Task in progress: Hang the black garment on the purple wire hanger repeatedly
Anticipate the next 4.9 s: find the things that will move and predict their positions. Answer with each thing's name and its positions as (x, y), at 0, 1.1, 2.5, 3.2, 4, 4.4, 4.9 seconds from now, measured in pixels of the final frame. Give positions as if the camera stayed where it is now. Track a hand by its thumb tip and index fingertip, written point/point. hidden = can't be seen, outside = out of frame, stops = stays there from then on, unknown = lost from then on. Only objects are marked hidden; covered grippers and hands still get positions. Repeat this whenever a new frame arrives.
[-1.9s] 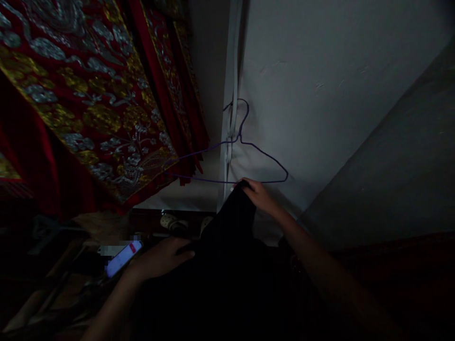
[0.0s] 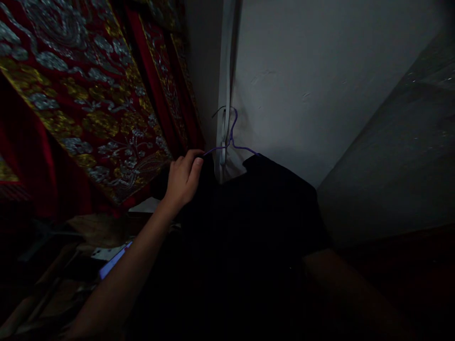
black garment: (238, 237) (220, 260) (224, 228) (215, 225) (218, 229) stops
purple wire hanger: (230, 153) (192, 171) (221, 158) stops
left hand: (199, 158)/(204, 155) (197, 172)/(205, 169) (208, 230)/(209, 228) (214, 251)/(203, 230) (214, 253)/(217, 248) (215, 253)/(218, 251) (219, 253)/(220, 253)

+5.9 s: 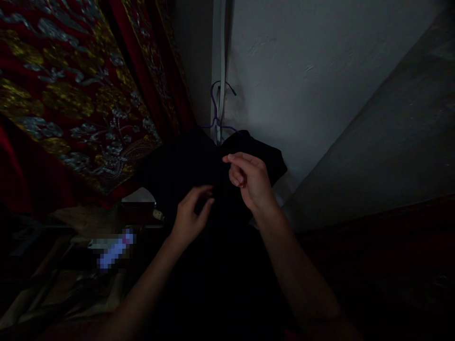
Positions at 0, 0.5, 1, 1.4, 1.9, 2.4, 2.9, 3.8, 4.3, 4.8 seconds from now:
black garment: (217, 220) (214, 224) (205, 220) (213, 235) (220, 273) (204, 284) (213, 248) (208, 245) (211, 245) (209, 240)
left hand: (211, 199)/(212, 189) (215, 153)/(218, 154) (128, 171)/(135, 178) (169, 211)/(170, 209) (204, 222)/(208, 225) (201, 220)/(206, 217) (185, 242)/(186, 243) (168, 193)/(165, 200) (175, 202)/(166, 209) (186, 163)/(183, 165)
right hand: (227, 155)/(225, 161) (220, 161)/(220, 168) (219, 204)/(219, 210) (247, 220)/(246, 226) (230, 224)/(230, 229) (202, 250)/(203, 256) (242, 175)/(228, 172) (243, 160)/(254, 174) (242, 165)/(255, 178) (238, 169)/(245, 182)

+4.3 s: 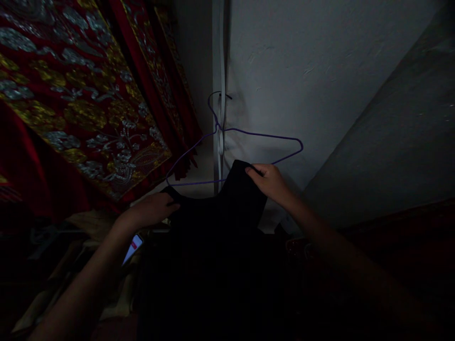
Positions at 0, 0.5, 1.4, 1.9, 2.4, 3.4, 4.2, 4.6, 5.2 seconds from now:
black garment: (217, 248) (215, 243) (231, 224) (213, 216) (224, 214) (228, 205) (185, 254) (210, 258) (217, 253)
purple wire hanger: (220, 145) (220, 145) (221, 143) (214, 142) (214, 138) (211, 131) (179, 193) (180, 225) (198, 198)
left hand: (181, 206)/(172, 213) (191, 168)/(188, 169) (175, 150)/(181, 146) (191, 163)/(191, 152) (189, 179)/(191, 166) (170, 176)/(165, 168) (186, 195)/(192, 191) (183, 235)/(192, 236) (174, 204)/(183, 195)
right hand: (246, 168)/(258, 180) (241, 172)/(249, 184) unknown

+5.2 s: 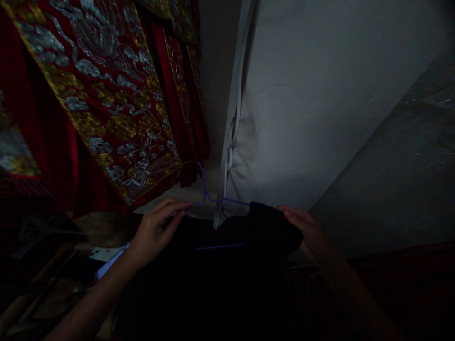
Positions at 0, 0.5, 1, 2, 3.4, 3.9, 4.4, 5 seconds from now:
black garment: (220, 270) (226, 227) (228, 231) (221, 228) (230, 235) stops
purple wire hanger: (208, 211) (236, 151) (236, 162) stops
left hand: (182, 214)/(191, 206) (183, 225)/(190, 213) (207, 204)/(199, 199) (212, 229)/(212, 241) (227, 257)/(229, 261) (226, 257)/(230, 260) (227, 259)/(228, 260) (226, 260)/(229, 260)
right hand: (281, 210)/(277, 212) (295, 172)/(288, 172) (284, 183)/(275, 187) (230, 236)/(229, 241) (230, 251)/(227, 262) (232, 247)/(231, 261) (236, 231)/(240, 246) (228, 252)/(231, 266)

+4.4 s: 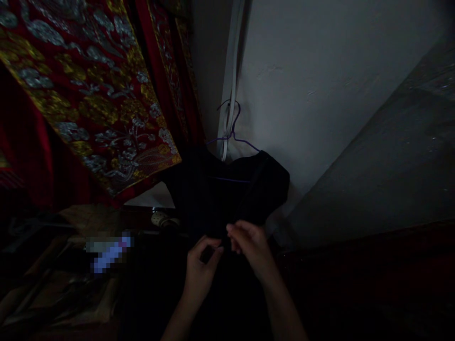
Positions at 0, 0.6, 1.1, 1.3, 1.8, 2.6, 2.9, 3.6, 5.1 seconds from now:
black garment: (222, 223) (223, 223) (224, 224) (222, 222) (220, 214) (228, 218) (227, 215) (226, 218) (215, 216)
left hand: (221, 247)/(222, 248) (220, 248)/(223, 248) (220, 248)/(223, 248) (220, 247)/(223, 247) (227, 255)/(230, 254) (224, 194)/(227, 186) (199, 160)/(196, 149) (229, 168)/(238, 159) (181, 137)/(180, 145)
right hand: (230, 221)/(233, 235) (221, 241)/(225, 254) (226, 234)/(223, 243) (232, 210)/(231, 218) (247, 155)/(247, 161) (270, 166)/(267, 171) (271, 167)/(269, 172) (253, 173)/(251, 178) (228, 206)/(231, 213)

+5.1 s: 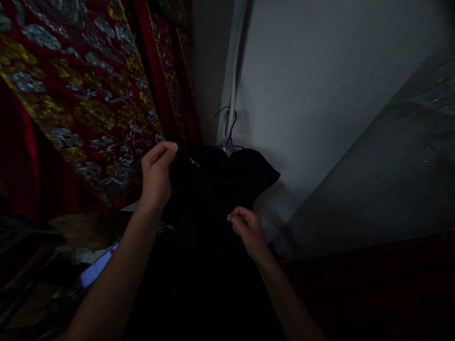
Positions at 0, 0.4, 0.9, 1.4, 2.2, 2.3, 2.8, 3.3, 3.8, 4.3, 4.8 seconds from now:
black garment: (212, 227) (224, 227) (209, 230) (220, 243) (216, 297) (213, 296) (223, 294) (221, 262) (222, 263) (209, 263) (210, 242)
purple wire hanger: (229, 151) (229, 151) (229, 151) (229, 151) (229, 151) (229, 151) (229, 151) (229, 151) (229, 151) (229, 151) (243, 159)
left hand: (179, 145)/(178, 152) (164, 158)/(163, 163) (163, 193)/(167, 196) (187, 218)/(186, 221) (232, 235)/(234, 244) (229, 235)/(232, 242) (211, 281)/(211, 275) unknown
right hand: (226, 216)/(229, 223) (238, 217)/(238, 223) (230, 222)/(232, 229) (251, 229)/(253, 238) (209, 262)/(209, 236) (206, 251)/(202, 238) (216, 250)/(227, 260) (240, 183)/(254, 199) (231, 182)/(230, 190) (239, 186)/(248, 199) (240, 189)/(251, 204)

